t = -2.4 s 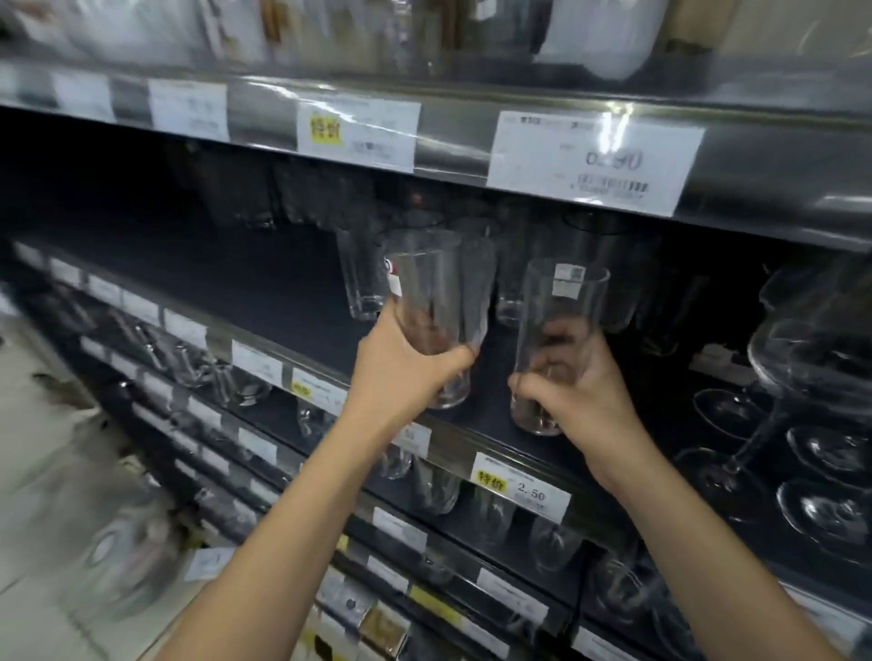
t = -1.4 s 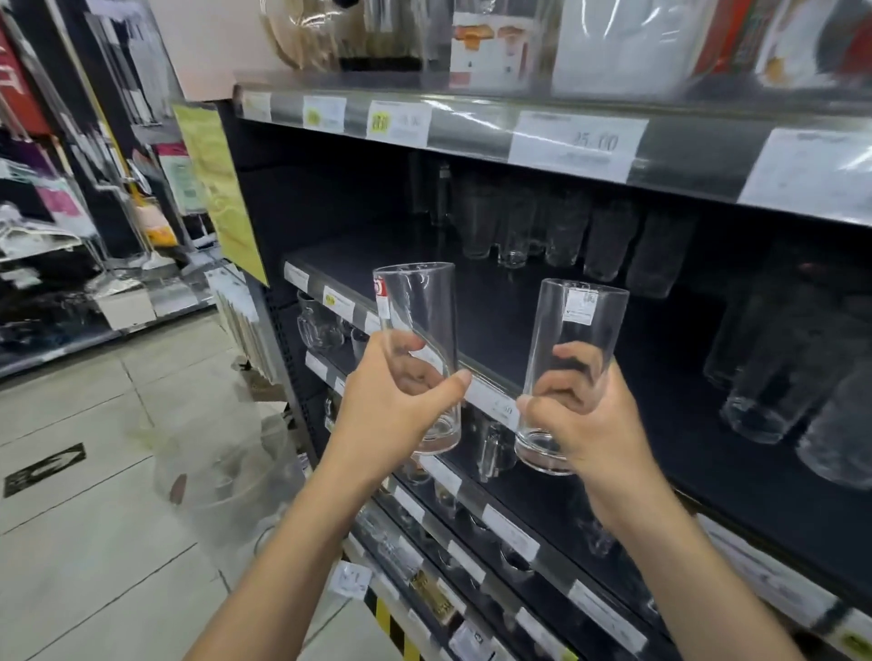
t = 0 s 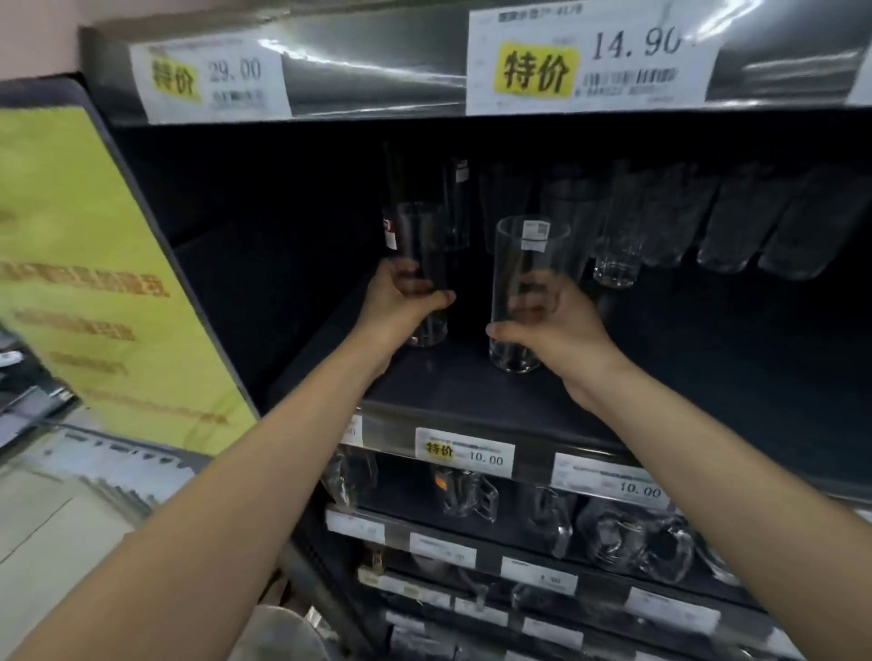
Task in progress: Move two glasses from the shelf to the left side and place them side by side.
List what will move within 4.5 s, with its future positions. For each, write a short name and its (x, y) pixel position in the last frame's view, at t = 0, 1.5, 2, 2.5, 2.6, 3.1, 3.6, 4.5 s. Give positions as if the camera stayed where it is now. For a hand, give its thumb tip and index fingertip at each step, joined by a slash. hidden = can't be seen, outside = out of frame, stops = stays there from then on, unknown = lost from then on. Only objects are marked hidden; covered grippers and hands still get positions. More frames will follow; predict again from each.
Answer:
tall clear glass with red sticker: (418, 275) (352, 268) (352, 269) (351, 269) (350, 269) (405, 255) (433, 235) (436, 229)
tall clear glass with white sticker: (525, 293) (437, 219) (438, 216) (437, 217) (436, 217) (434, 199) stops
left hand: (455, 297)/(420, 268) (382, 302)/(372, 276) (382, 305)/(372, 278) (382, 304)/(371, 277) (382, 306)/(370, 278) (431, 319)/(416, 289) (460, 281)/(435, 262) (460, 273)/(437, 256)
right hand: (484, 328)/(516, 275) (429, 258)/(455, 234) (429, 262)/(458, 234) (429, 263)/(459, 235) (428, 263)/(459, 235) (461, 303)/(466, 283) (496, 319)/(506, 295) (497, 321)/(507, 297)

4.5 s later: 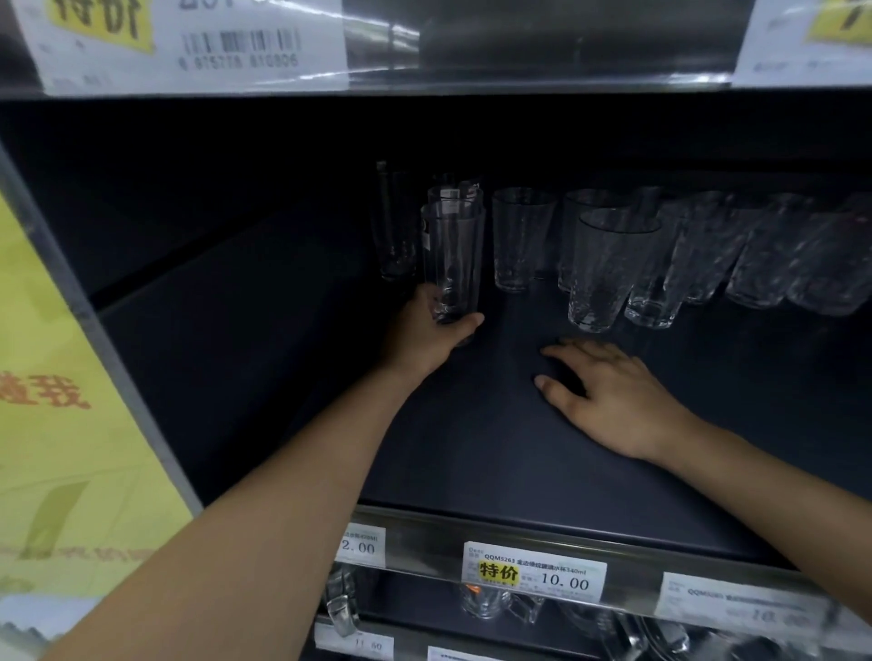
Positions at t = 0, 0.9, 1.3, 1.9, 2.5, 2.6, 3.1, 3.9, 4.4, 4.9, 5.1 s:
left hand: (480, 316)/(447, 294) (480, 325)/(439, 300) (547, 382)/(542, 366) outside outside outside outside outside outside outside outside
right hand: (537, 377)/(539, 344) (538, 378)/(541, 348) (765, 427)/(757, 391) unknown

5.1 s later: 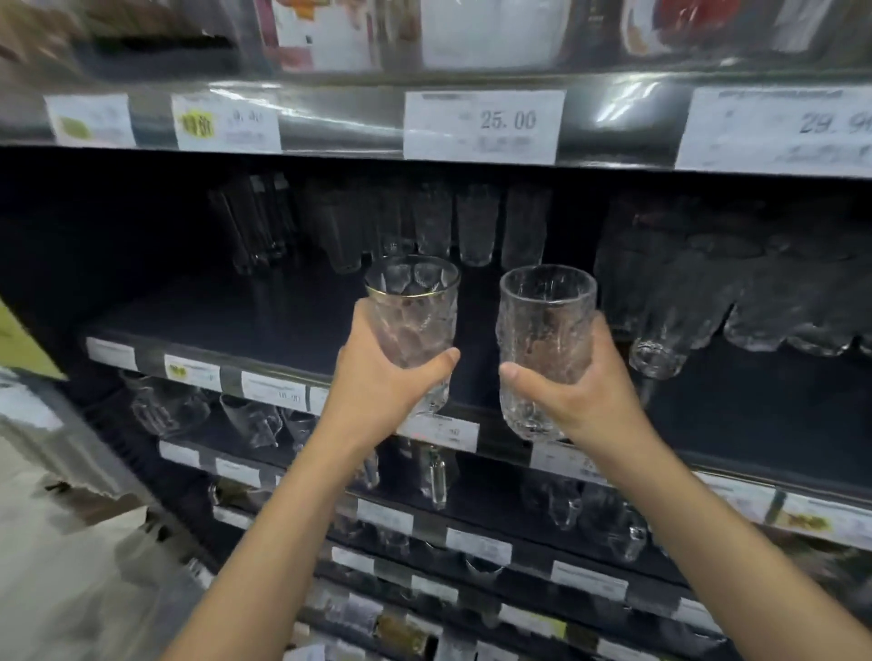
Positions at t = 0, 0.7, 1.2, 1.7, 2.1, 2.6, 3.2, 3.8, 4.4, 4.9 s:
gold-rimmed dimpled glass: (414, 331) (388, 298) (411, 281) (448, 257) (461, 248) (467, 244) stops
bark-textured clear glass: (544, 350) (472, 307) (485, 285) (519, 262) (525, 254) (524, 249) stops
left hand: (459, 353)/(413, 310) (410, 314)/(391, 281) (423, 307)/(418, 271) (455, 269)/(442, 246) (471, 261)/(459, 246) (476, 258)/(466, 248) (475, 255)/(467, 251) (472, 254)/(472, 251) (473, 257)/(471, 251) (459, 303)/(459, 297)
right hand: (500, 371)/(543, 307) (438, 316)/(479, 280) (449, 292)/(495, 262) (480, 281)/(532, 258) (491, 275)/(536, 256) (495, 271)/(535, 252) (498, 271)/(537, 259) (504, 270)/(538, 262) (503, 269)/(540, 262) (518, 321)/(534, 313)

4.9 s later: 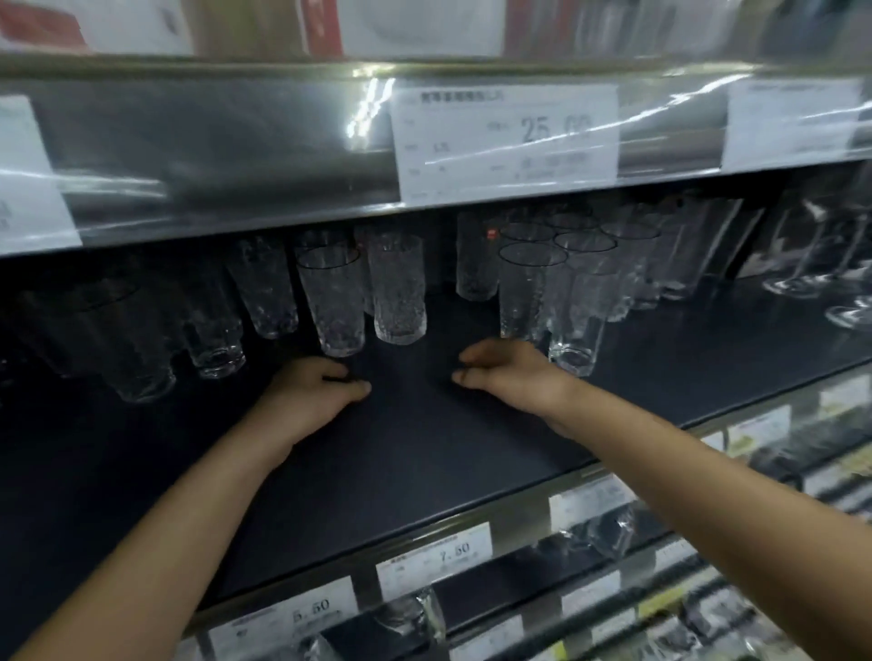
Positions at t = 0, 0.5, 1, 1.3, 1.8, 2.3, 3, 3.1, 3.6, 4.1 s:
gold-rimmed hammered glass: hidden (691, 245) (691, 245) (691, 245) (688, 248) (674, 248) (674, 247) (681, 245) (724, 262) (784, 294)
gold-rimmed hammered glass: hidden (734, 239) (734, 239) (734, 239) (740, 240) (708, 243) (704, 243) (711, 243) (756, 270) (806, 287)
left hand: (371, 380)/(360, 371) (676, 419)/(693, 420) outside outside/(806, 284) (746, 279)/(700, 268) (713, 269)/(674, 259) (713, 267)/(678, 263) (723, 269)/(683, 264) (778, 280)/(724, 266) (848, 311)/(800, 278)
right hand: (453, 375)/(457, 357) outside outside outside (775, 267)/(772, 257) (727, 261)/(738, 244) (718, 258)/(735, 251) (724, 259)/(742, 253) (772, 288)/(774, 266) (851, 313)/(830, 276)

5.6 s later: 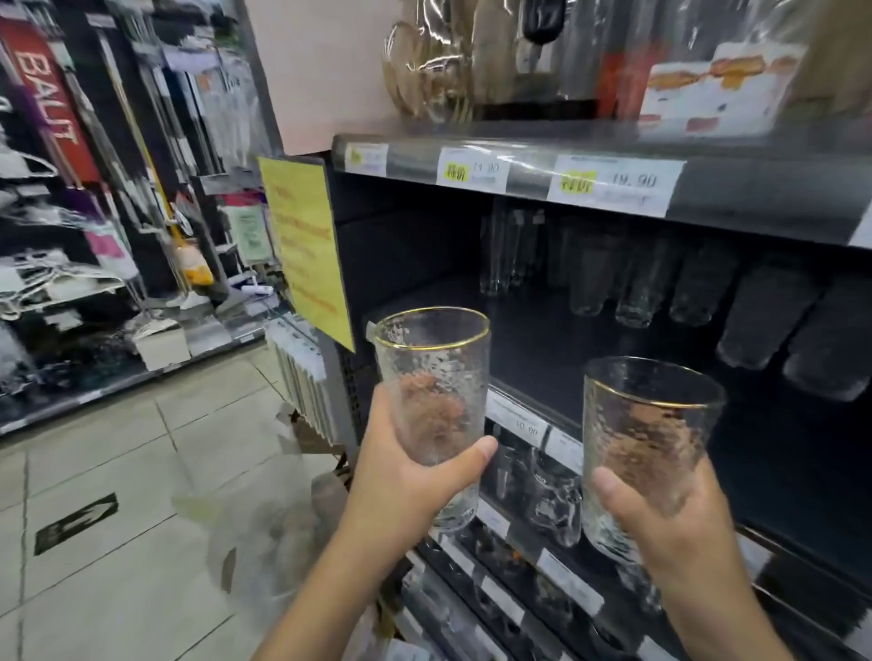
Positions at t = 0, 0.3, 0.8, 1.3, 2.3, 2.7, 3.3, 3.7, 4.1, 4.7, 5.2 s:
gold-rimmed hammered glass: (436, 413) (421, 320) (410, 274) (415, 268) (445, 239) (467, 234) (479, 230) stops
gold-rimmed hammered glass: (640, 457) (556, 346) (514, 315) (486, 305) (532, 279) (541, 270) (547, 263) stops
left hand: (492, 448)/(440, 384) (462, 352)/(430, 306) (446, 300)/(423, 268) (445, 281)/(422, 262) (462, 258)/(443, 245) (478, 250)/(466, 241) (491, 251)/(477, 238) stops
right hand: (587, 487)/(623, 423) (519, 365)/(549, 333) (488, 327)/(524, 306) (464, 307)/(500, 295) (506, 290)/(550, 283) (519, 284)/(558, 274) stops

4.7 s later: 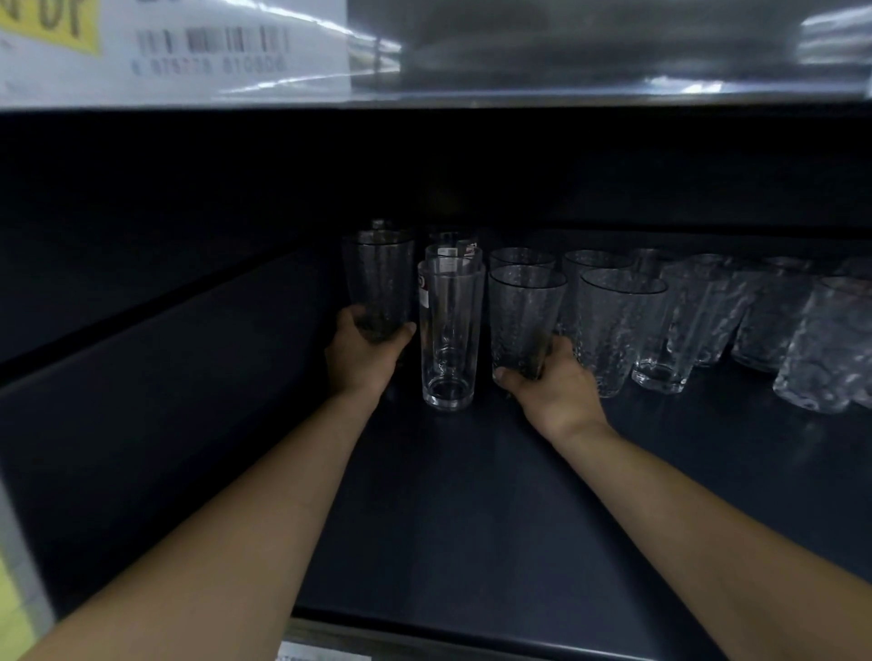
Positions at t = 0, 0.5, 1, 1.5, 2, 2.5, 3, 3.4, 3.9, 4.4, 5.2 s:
left hand: (414, 320)/(373, 307) (415, 319)/(369, 306) (415, 335)/(364, 308) (424, 397)/(416, 370) outside unknown
right hand: (497, 366)/(536, 346) (498, 367)/(537, 346) (495, 368)/(536, 348) (555, 421)/(572, 400) unknown

